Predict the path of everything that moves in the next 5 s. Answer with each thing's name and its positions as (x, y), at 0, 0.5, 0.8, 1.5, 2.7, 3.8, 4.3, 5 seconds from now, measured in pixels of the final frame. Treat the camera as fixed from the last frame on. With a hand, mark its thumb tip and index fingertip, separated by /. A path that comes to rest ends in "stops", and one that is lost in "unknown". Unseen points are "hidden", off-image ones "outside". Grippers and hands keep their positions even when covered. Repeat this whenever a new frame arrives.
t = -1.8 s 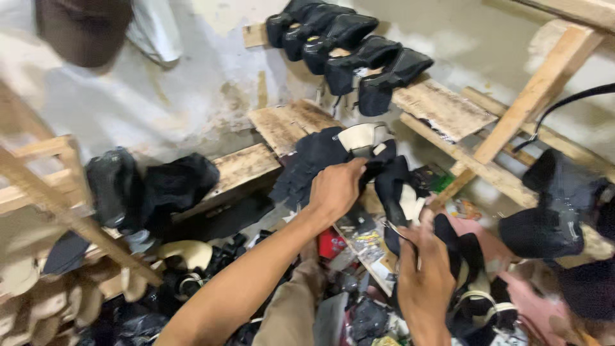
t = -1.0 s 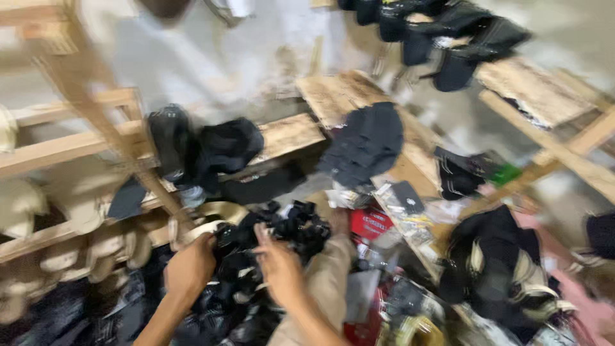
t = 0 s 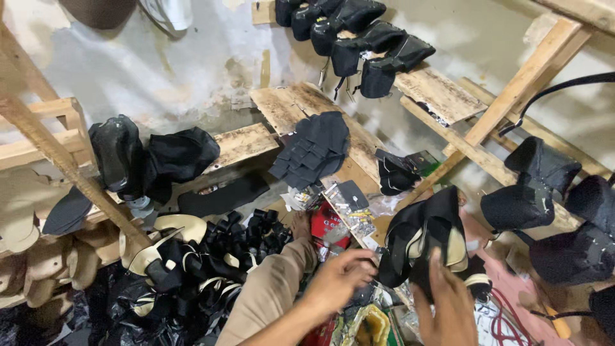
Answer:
black pointed shoe with cream-lined strap and no outsole: (437, 245) (374, 278) (389, 305) (381, 274) (359, 273) (367, 287) (362, 305) (331, 311)
left hand: (369, 264)/(372, 252) (351, 278)/(368, 303) (348, 271)/(373, 289) (349, 293)/(354, 279) (311, 274)/(325, 279) (335, 290)/(342, 283) (334, 281)/(342, 275) (308, 257)/(319, 261)
right hand: (414, 293)/(435, 259) (463, 300)/(506, 276) (430, 278)/(433, 252) (497, 284)/(494, 259) outside/(360, 345) (361, 345)/(346, 325) outside/(335, 342) (351, 334)/(372, 310)

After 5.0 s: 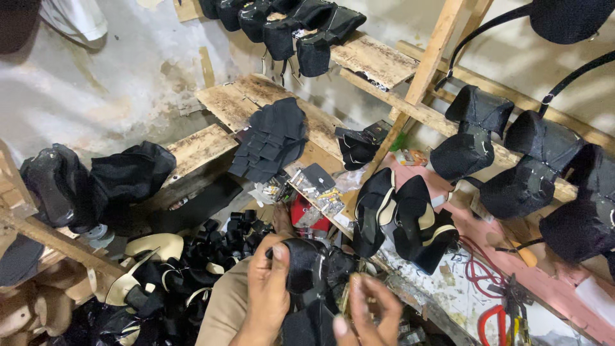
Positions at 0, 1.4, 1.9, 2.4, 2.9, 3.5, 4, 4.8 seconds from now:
black pointed shoe with cream-lined strap and no outsole: (309, 293) (277, 322) (288, 315) (302, 319) (303, 315) (293, 323) (294, 310) (297, 295)
left hand: (281, 247)/(294, 248) (302, 243)/(306, 253) (305, 250)/(312, 264) (317, 253)/(322, 266) (309, 246)/(310, 265) (316, 254)/(326, 266) (300, 240)/(308, 250) (276, 275)/(302, 255)
right hand: (339, 310)/(353, 283) (338, 329)/(354, 310) (363, 314)/(347, 302) (347, 321)/(323, 299) (336, 329)/(323, 313) (317, 328)/(310, 320) (321, 339)/(327, 315) (368, 311)/(398, 265)

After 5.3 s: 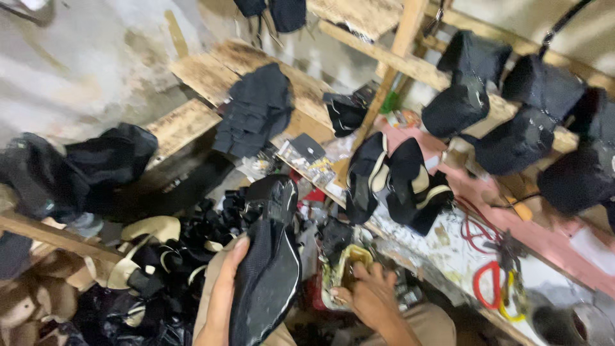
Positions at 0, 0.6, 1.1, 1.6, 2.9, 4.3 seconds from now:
black pointed shoe with cream-lined strap and no outsole: (267, 259) (311, 257) (313, 256) (306, 250) (320, 257) (284, 252)
left hand: (239, 245)/(262, 242) (290, 270)/(312, 245) (290, 267)/(315, 239) (291, 251)/(314, 221) (301, 263)/(332, 234) (263, 224)/(281, 220)
right hand: (334, 292)/(355, 289) (346, 285)/(331, 253) (353, 288)/(330, 267) (324, 305)/(314, 305) (375, 267)/(350, 239) (337, 291)/(357, 284)

